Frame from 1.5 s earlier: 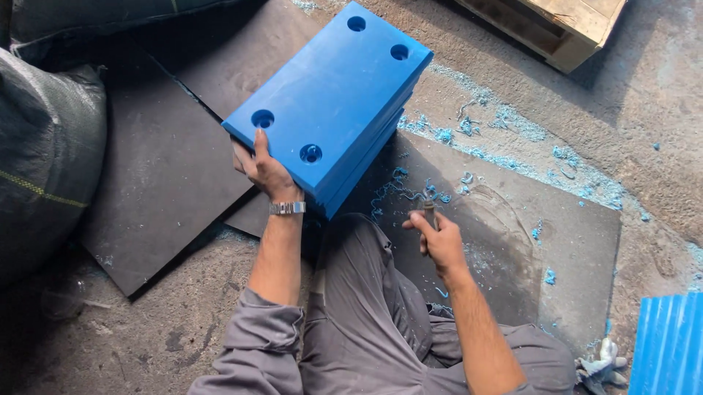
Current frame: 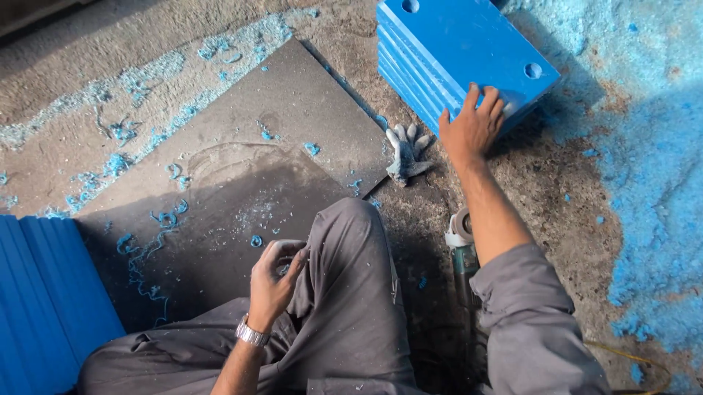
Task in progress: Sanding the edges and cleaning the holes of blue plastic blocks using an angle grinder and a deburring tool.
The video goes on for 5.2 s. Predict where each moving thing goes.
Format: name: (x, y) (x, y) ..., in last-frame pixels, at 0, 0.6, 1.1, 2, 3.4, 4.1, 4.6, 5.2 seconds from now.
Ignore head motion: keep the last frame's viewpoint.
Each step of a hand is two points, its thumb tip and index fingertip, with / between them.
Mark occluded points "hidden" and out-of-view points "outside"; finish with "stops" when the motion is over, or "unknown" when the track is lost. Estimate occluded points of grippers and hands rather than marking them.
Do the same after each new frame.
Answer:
blue plastic block with four holes: (470, 46) (457, 59) (261, 191) (233, 193) (230, 210) (227, 209) (222, 206) (215, 215)
angle grinder: (466, 261) (466, 261) (466, 261) (479, 242) (375, 179) (373, 180) (370, 179) (348, 187)
left hand: (303, 253)/(300, 245) (296, 260)/(293, 253) (246, 221)/(220, 189) (228, 221)/(209, 211) (218, 241)/(194, 232) (217, 243)/(194, 232) (218, 243)/(197, 230) (217, 247)/(204, 231)
right hand: (446, 114)/(477, 90) (459, 119)/(469, 82) (366, 203)/(329, 176) (462, 272)/(496, 269) (360, 203)/(373, 182) (357, 204)/(370, 184) (354, 200)/(366, 182) (334, 211)/(348, 189)

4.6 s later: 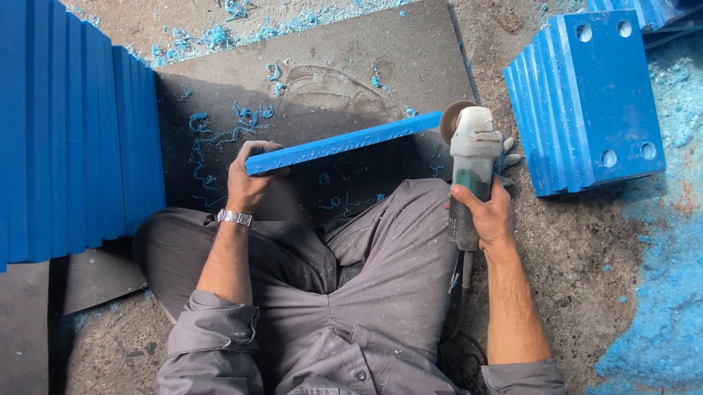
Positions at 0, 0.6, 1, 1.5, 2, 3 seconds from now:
angle grinder: (471, 173) (447, 172) (461, 169) (405, 177) (475, 185) (393, 188)
right hand: (453, 188)/(463, 174) (428, 191)/(444, 174) (439, 185)/(454, 170) (394, 204)/(412, 178) (463, 196)/(465, 183) (373, 199)/(387, 181)

